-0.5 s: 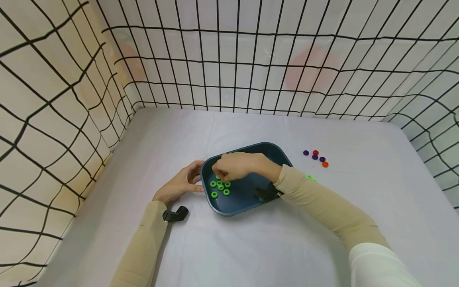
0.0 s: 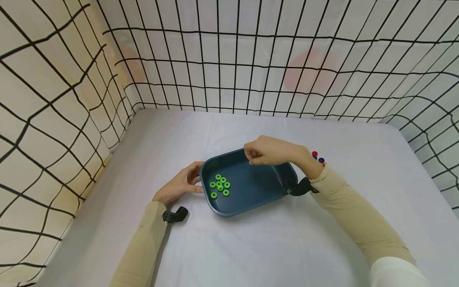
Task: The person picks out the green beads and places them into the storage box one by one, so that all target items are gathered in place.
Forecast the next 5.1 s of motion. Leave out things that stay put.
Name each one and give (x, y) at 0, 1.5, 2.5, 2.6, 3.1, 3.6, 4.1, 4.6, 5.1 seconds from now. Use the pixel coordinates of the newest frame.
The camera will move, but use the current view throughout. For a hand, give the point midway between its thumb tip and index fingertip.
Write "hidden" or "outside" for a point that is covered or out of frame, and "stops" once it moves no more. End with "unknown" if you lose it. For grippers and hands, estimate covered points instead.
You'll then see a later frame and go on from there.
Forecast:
green ring bead: hidden (312, 183) (313, 182) (313, 182) (314, 182) (313, 181) (314, 175) (298, 145) (232, 159)
right hand: (253, 163) (319, 185) (316, 183) (316, 183) (317, 184) (317, 181) (318, 178) (301, 149) (238, 161)

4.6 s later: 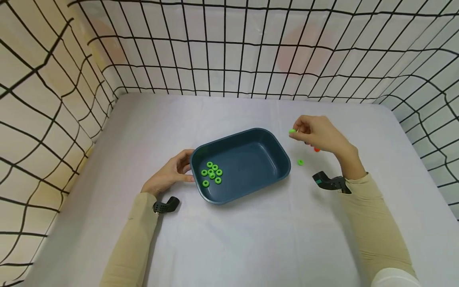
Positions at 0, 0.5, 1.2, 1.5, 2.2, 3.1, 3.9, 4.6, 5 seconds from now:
green ring bead: (292, 132) (224, 148) (222, 159) (220, 161) (221, 167) stops
green ring bead: (301, 162) (301, 162) (301, 162) (301, 162) (301, 162) (301, 162) (298, 163) (300, 151) (283, 134)
right hand: (295, 135) (229, 149) (225, 160) (223, 161) (224, 161) (302, 152) (303, 162) (304, 151) (287, 135)

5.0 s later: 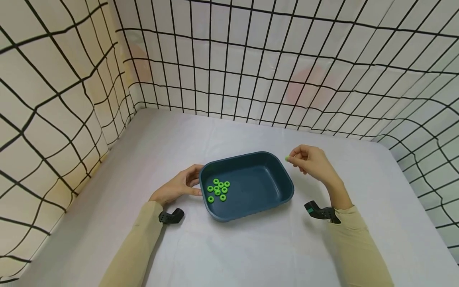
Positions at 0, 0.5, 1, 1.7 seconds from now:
green ring bead: (288, 159) (251, 163) (230, 172) (230, 188)
right hand: (291, 159) (256, 163) (234, 173) (233, 187)

